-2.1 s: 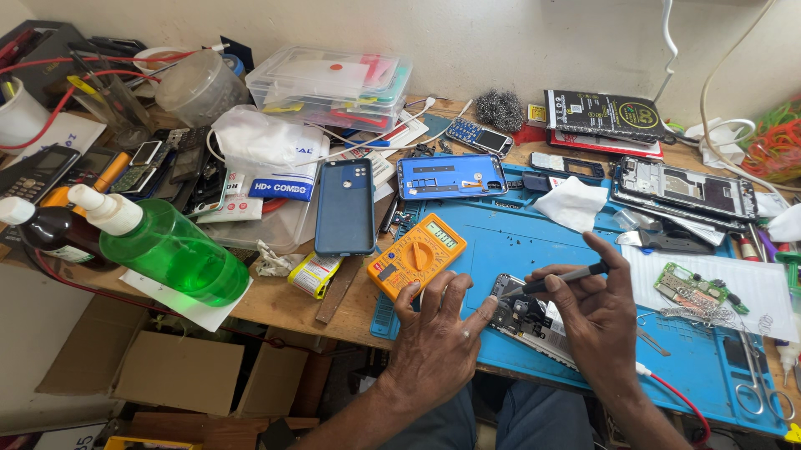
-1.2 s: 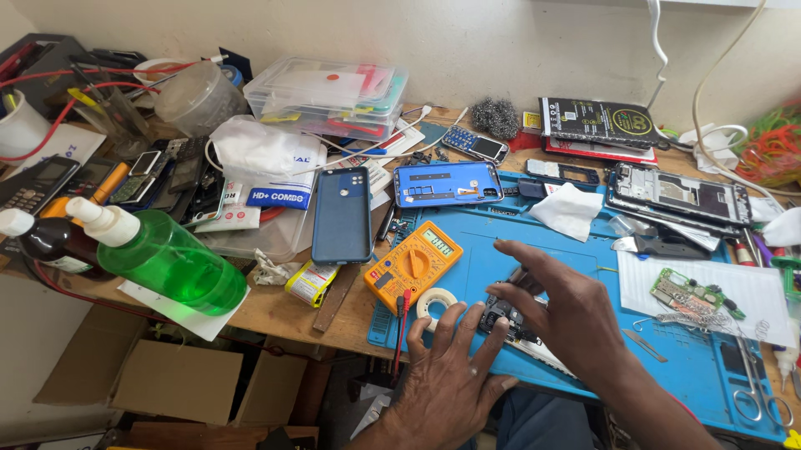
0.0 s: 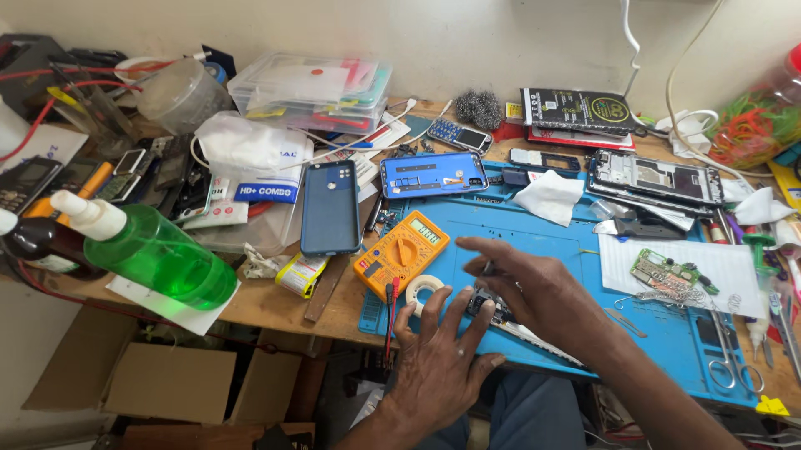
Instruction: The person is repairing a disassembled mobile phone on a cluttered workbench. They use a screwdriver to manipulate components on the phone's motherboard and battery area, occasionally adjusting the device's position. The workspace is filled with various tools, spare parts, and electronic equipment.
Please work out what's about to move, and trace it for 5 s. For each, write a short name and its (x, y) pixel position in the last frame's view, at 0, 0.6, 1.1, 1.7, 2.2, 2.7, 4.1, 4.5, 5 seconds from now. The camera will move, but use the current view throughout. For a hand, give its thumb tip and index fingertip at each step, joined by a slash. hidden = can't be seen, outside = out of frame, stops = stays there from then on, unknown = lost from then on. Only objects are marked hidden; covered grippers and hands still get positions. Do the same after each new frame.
precision screwdriver: (488, 271) (540, 225) (545, 223) (545, 249) (543, 249) (519, 256) (517, 234) (541, 209) (524, 207)
opened smartphone with exposed battery: (519, 328) (530, 322) (533, 317) (532, 314) (532, 313) (521, 313) (542, 321) (535, 312) (532, 312)
left hand: (499, 358)/(484, 307) (502, 346)/(483, 299) (484, 321)/(476, 288) (500, 327)/(485, 285) (501, 326)/(487, 283) (501, 326)/(484, 286) (497, 330)/(491, 300) stops
right hand: (483, 286)/(466, 241) (535, 224)/(560, 186) (539, 222)/(565, 183) (544, 248)/(572, 209) (542, 249)/(567, 211) (514, 262)/(527, 221) (509, 239)/(519, 187) (530, 212)/(559, 171) (519, 208)/(540, 167)

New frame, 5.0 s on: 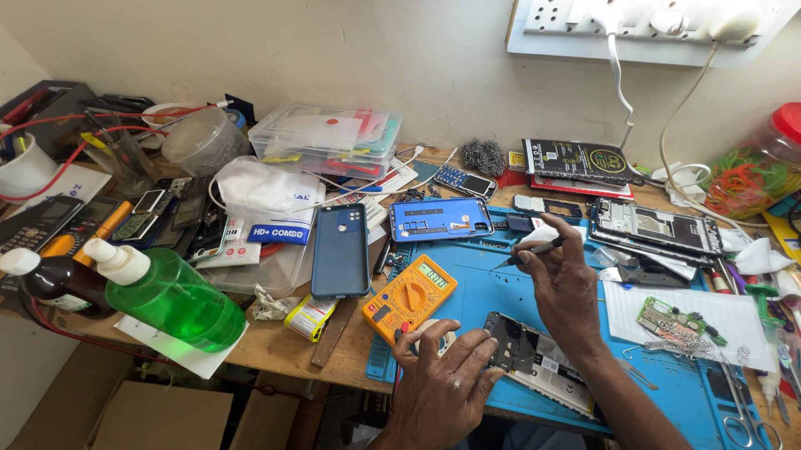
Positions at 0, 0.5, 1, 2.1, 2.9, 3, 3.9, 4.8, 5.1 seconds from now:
precision screwdriver: (528, 254) (562, 299) (551, 308) (509, 304) (514, 297) (507, 302) (543, 263) (566, 311) (562, 306)
right hand: (523, 255)/(543, 216) (558, 297)/(593, 257) (543, 312)/(573, 270) (502, 320)/(494, 270) (495, 304)/(506, 257) (493, 319)/(491, 269) (535, 265)/(558, 226) (566, 316)/(597, 274) (560, 311)/(589, 275)

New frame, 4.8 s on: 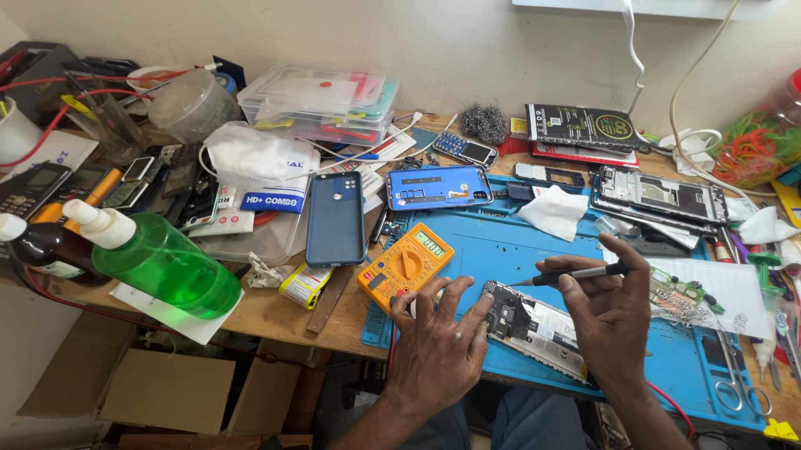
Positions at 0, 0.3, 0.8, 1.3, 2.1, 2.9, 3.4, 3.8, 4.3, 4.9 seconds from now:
precision screwdriver: (566, 275) (561, 270) (555, 271) (553, 271) (534, 273) (518, 264) (521, 262) (522, 262) (660, 264) (659, 299)
orange digital multimeter: (405, 265) (405, 265) (405, 265) (405, 265) (405, 265) (415, 263) (403, 245) (407, 247) (398, 237) (409, 237)
left hand: (483, 332)/(486, 300) (487, 335)/(487, 303) (487, 333)/(486, 296) (489, 321)/(489, 277) (494, 347)/(492, 308) (424, 326)/(411, 267) (401, 285)/(396, 260) (389, 276)/(387, 253) (394, 240)/(376, 237) (424, 263)/(433, 243)
right hand: (565, 280)/(599, 236) (559, 276)/(591, 239) (550, 278)/(576, 242) (550, 280)/(574, 243) (526, 285)/(542, 243) (511, 283)/(503, 228) (504, 275)/(503, 225) (504, 279)/(506, 225) (646, 261)/(710, 220) (656, 302)/(714, 266)

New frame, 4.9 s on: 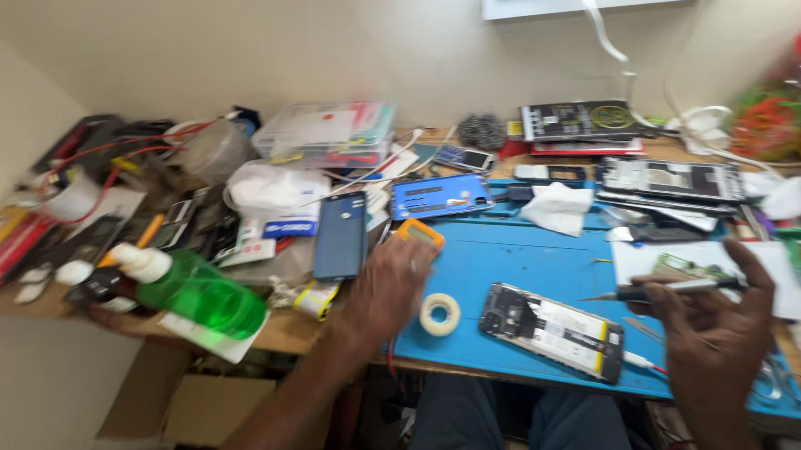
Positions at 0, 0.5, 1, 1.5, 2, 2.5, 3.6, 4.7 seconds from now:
precision screwdriver: (663, 290) (554, 234) (539, 234) (563, 292) (555, 297) (555, 298) (512, 295) (508, 292)
opened smartphone with exposed battery: (551, 331) (551, 331) (551, 331) (540, 329) (534, 329) (532, 329) (520, 331) (515, 329)
left hand: (425, 273)/(432, 254) (454, 322)/(462, 295) (462, 324)/(467, 295) (472, 343)/(478, 318) (472, 347)/(478, 316) (478, 353)/(486, 313) (471, 341)/(465, 291) (469, 339)/(477, 286)
right hand: (660, 293)/(716, 252) (551, 237)/(574, 191) (533, 238)/(552, 193) (565, 291)/(598, 249) (555, 301)/(582, 257) (555, 301)/(583, 258) (508, 317)/(493, 269) (505, 310)/(494, 260)

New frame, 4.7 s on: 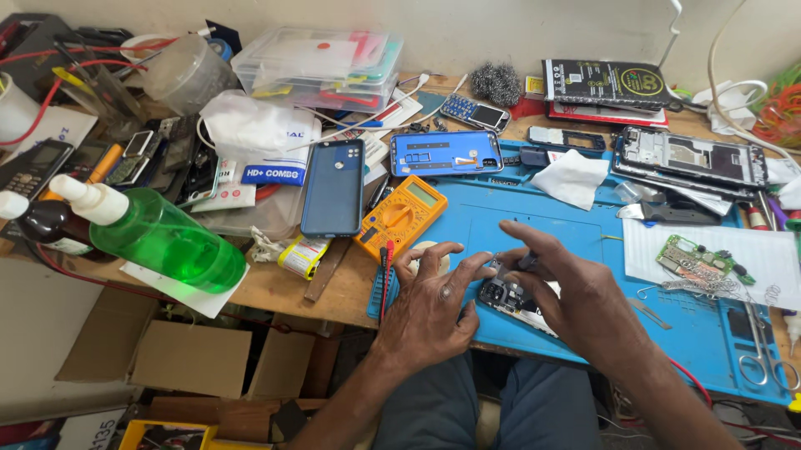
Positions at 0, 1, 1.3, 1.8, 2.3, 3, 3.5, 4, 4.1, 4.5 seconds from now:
precision screwdriver: (523, 264) (589, 198) (575, 195) (714, 265) (726, 299) (724, 307) (722, 309) (687, 299) (689, 294) (682, 291)
opened smartphone with exposed battery: (526, 302) (553, 305) (553, 305) (565, 306) (578, 317) (577, 314) (582, 319) (580, 320) stops
left hand: (471, 310)/(486, 255) (474, 308)/(479, 272) (474, 308)/(479, 270) (545, 351)/(562, 294) (562, 344)/(594, 297) (579, 353)/(616, 303) (587, 362)/(626, 304) (583, 356)/(620, 301) (586, 358)/(624, 300) (582, 358)/(617, 298)
right hand: (516, 283)/(511, 227) (585, 197)/(618, 147) (574, 196)/(603, 146) (711, 264)/(767, 216) (725, 303)/(785, 259) (718, 311)/(780, 268) (719, 312)/(778, 270) (674, 307)/(711, 258) (660, 296)/(703, 254) (655, 303)/(673, 252)

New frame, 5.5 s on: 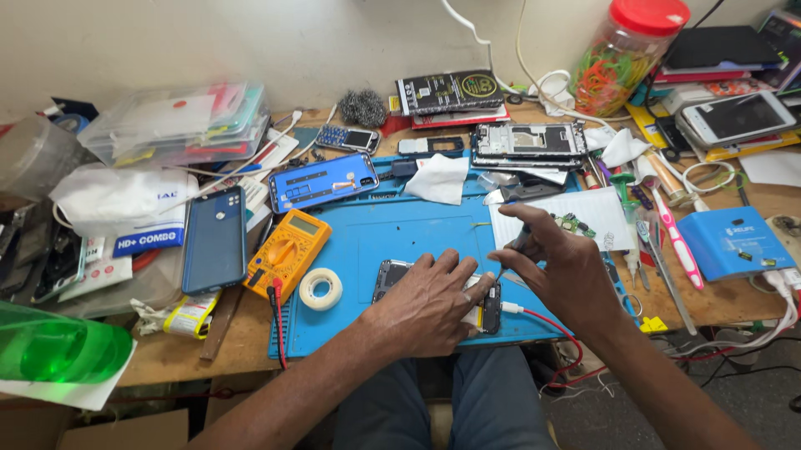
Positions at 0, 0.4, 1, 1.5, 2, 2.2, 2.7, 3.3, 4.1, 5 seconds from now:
precision screwdriver: (516, 246) (473, 217) (446, 214) (494, 223) (491, 224) (498, 225) (565, 264) (556, 272) stops
opened smartphone with exposed battery: (461, 304) (437, 298) (434, 304) (449, 308) (444, 304) (447, 306) (442, 292) stops
left hand: (465, 335)/(487, 275) (484, 376)/(487, 330) (485, 392)/(473, 352) (428, 296)/(428, 283) (416, 273)/(415, 263) (421, 277)/(421, 265) (474, 329)/(477, 304) stops
right hand: (500, 260)/(508, 211) (471, 222)/(484, 172) (443, 218)/(451, 172) (490, 228)/(511, 176) (488, 229)/(506, 181) (494, 227)/(514, 181) (558, 272)/(584, 224) (553, 279)/(578, 234) stops

